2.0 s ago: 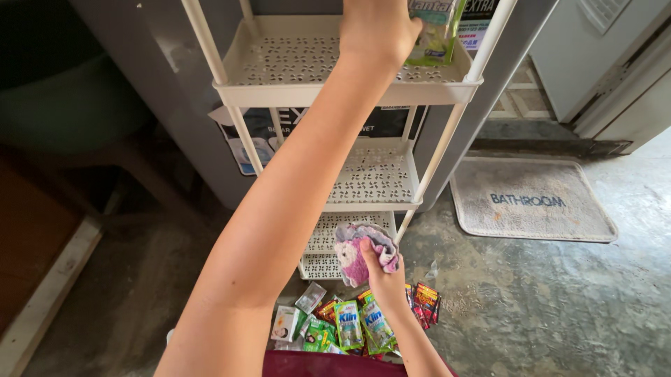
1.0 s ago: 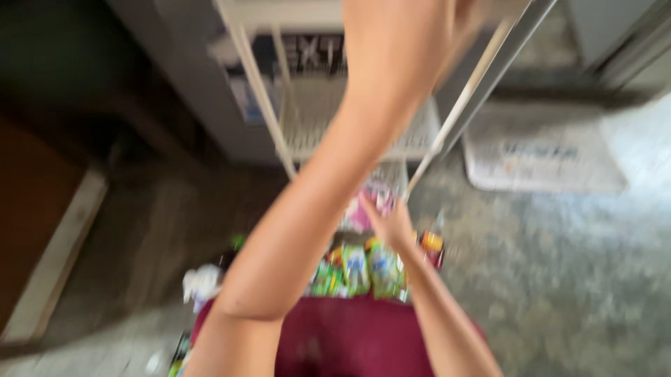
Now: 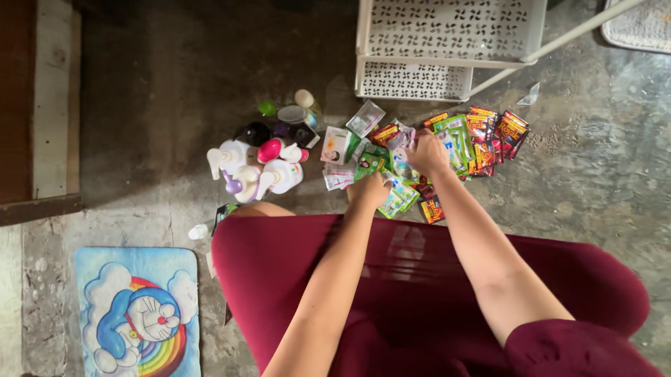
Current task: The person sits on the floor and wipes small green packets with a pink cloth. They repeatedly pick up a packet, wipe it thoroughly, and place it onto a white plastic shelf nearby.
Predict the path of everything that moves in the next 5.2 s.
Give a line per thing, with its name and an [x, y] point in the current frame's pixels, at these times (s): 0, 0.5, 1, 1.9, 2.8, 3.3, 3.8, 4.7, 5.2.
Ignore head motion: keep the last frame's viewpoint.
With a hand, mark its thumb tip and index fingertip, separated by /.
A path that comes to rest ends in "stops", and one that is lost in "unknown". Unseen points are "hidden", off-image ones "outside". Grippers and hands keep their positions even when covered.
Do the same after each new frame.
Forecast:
pink cloth: [404, 141] [411, 169] [430, 205] [338, 222] [135, 308] [120, 338] [159, 320] [196, 252] [183, 249]
green Klin packet: [396, 195] [384, 207] [359, 234] [340, 228] hidden hidden [164, 241] [203, 217] [231, 223]
left hand: [391, 184]/[378, 184] [329, 123]/[347, 114] [314, 210]/[358, 190] [319, 210]/[348, 186] [140, 271]/[152, 230] [111, 295]/[105, 259] [127, 273]/[129, 234] [161, 228]/[168, 195] [180, 214]/[195, 179]
right hand: [407, 148]/[414, 140] [411, 172]/[432, 143] [394, 234]/[398, 207] [324, 250]/[333, 208] [146, 327]/[104, 298] [143, 345]/[85, 325] [176, 330]/[126, 303] [202, 270]/[176, 229] [195, 268]/[160, 231]

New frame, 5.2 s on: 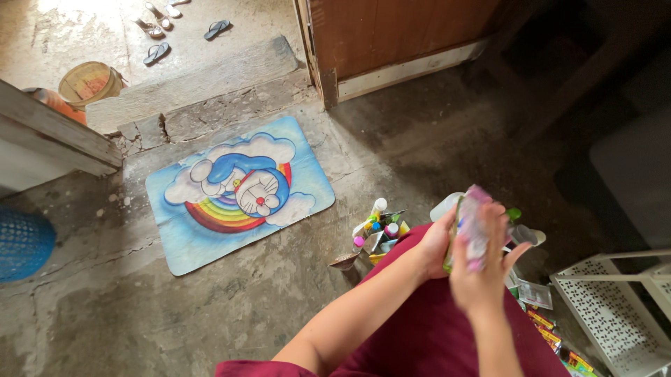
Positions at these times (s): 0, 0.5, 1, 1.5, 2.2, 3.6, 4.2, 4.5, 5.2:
pink cloth: [474, 226] [489, 216] [472, 228] [456, 265] [472, 247] [484, 236] [483, 255] [454, 252] [512, 248]
green Klin packet: [454, 239] [464, 238] [474, 238] [484, 239] [486, 228] [446, 258] [459, 238] [474, 232] [466, 272]
left hand: [461, 203]/[493, 204] [465, 206]/[497, 211] [477, 205]/[505, 212] [477, 205]/[509, 206] [481, 220]/[507, 224] [469, 223]/[496, 233] [447, 207]/[487, 211] [457, 205]/[500, 212] [473, 220]/[500, 251]
right hand: [457, 239]/[483, 206] [474, 225]/[499, 196] [457, 241]/[488, 203] [441, 274]/[472, 239] [458, 258]/[485, 229] [460, 245]/[496, 222] [466, 259]/[495, 238] [433, 264]/[465, 234] [491, 245]/[531, 227]

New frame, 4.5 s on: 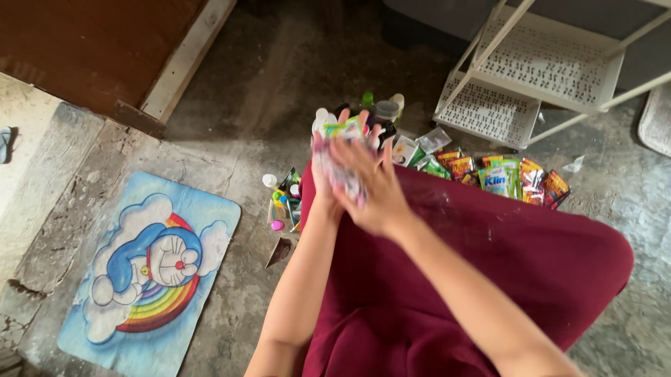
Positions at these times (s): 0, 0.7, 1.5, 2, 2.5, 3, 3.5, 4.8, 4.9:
pink cloth: [341, 170] [375, 129] [351, 179] [409, 107] [448, 124] [373, 143] [369, 163] [375, 153] [353, 192]
green Klin packet: [344, 141] [368, 174] [361, 149] [379, 180] [381, 185] [367, 187] [360, 189] [361, 189] [369, 156]
left hand: [314, 133]/[347, 110] [335, 133]/[378, 136] [326, 129]/[368, 113] [361, 141]/[401, 148] [370, 148]/[411, 154] [344, 134]/[388, 136] [339, 133]/[384, 134] [331, 135]/[385, 129] [329, 135]/[382, 125]
right hand: [335, 192]/[336, 149] [360, 140]/[374, 102] [340, 200]/[360, 155] [402, 121]/[402, 111] [448, 117]/[429, 128] [367, 162]/[370, 130] [356, 185]/[369, 142] [360, 179]/[377, 135] [350, 210]/[362, 164]

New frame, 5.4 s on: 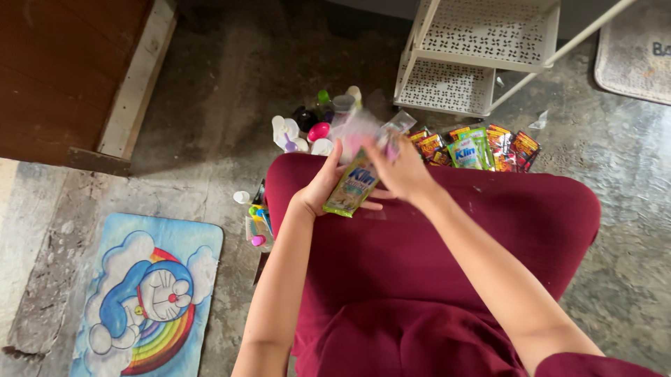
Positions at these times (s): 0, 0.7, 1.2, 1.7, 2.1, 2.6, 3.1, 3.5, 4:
pink cloth: [363, 134] [364, 179] [395, 146] [407, 158] [401, 168] [443, 188] [464, 169] [446, 146] [622, 57]
green Klin packet: [353, 185] [388, 146] [390, 188] [397, 195] [385, 189] [425, 167] [415, 145] [420, 161] outside
left hand: [332, 138]/[382, 155] [332, 148]/[376, 134] [346, 164]/[392, 160] [353, 171]/[399, 166] [353, 167]/[396, 157] [412, 162]/[415, 131] [401, 170]/[401, 166] [422, 134]/[423, 122] outside
right hand: [363, 140]/[370, 133] [361, 187]/[364, 149] [389, 159]/[386, 130] [394, 178]/[397, 144] [394, 186]/[401, 154] [427, 175]/[423, 162] [476, 153]/[475, 150] [437, 157]/[446, 142] [647, 29]/[633, 39]

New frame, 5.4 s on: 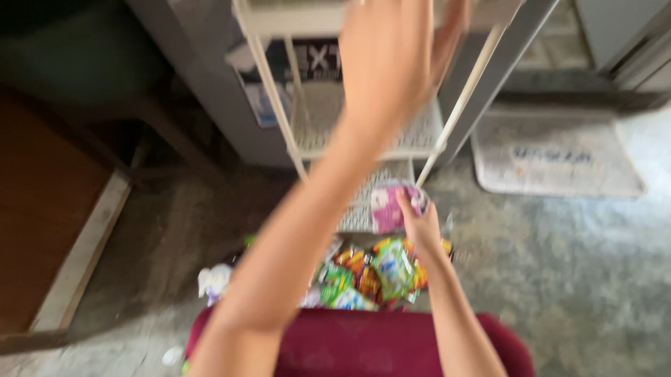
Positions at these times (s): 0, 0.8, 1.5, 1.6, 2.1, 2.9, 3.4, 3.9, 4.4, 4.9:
pink cloth: [396, 206] [394, 281] [367, 246] [351, 262] [254, 348] [268, 337] [287, 315] [288, 315] [274, 344] [276, 354]
green Klin packet: hidden [365, 308] [348, 244] [324, 248] [287, 297] [302, 298] [290, 326] [293, 330] [308, 303] [305, 310]
right hand: [400, 196]/[396, 196] [390, 270]/[402, 271] [366, 241]/[366, 237] [354, 251]/[355, 246] [265, 362]/[245, 334] [265, 353]/[263, 315] [285, 336]/[282, 305] [282, 341]/[285, 304] [270, 359]/[276, 316] [271, 373]/[272, 330]

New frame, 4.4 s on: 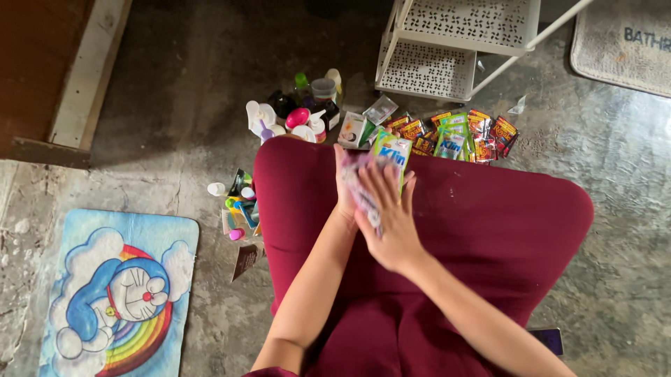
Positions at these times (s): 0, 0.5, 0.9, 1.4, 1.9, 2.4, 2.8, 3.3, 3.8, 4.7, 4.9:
pink cloth: [364, 191] [365, 200] [393, 156] [372, 191] [368, 172] [391, 145] [392, 141] [375, 171] [388, 149] [361, 205] [392, 211]
green Klin packet: [389, 160] [389, 166] [377, 167] [378, 151] [401, 154] [382, 181] [378, 180] [377, 179] [376, 177] [375, 164] [374, 160]
left hand: [333, 145]/[388, 140] [334, 145]/[392, 142] [327, 143]/[383, 132] [322, 146]/[378, 131] [339, 145]/[390, 131] [342, 146]/[397, 141] [337, 147]/[389, 141] [335, 144]/[390, 132] [338, 144]/[390, 135] [317, 150]/[372, 131] [315, 147]/[366, 126]
right hand: [359, 203]/[366, 165] [360, 216]/[361, 178] [382, 176]/[400, 138] [370, 207]/[381, 169] [371, 182]/[371, 147] [383, 165]/[384, 132] [384, 161]/[394, 126] [373, 185]/[382, 143] [380, 169]/[393, 131] [360, 223]/[357, 193] [416, 204]/[397, 207]

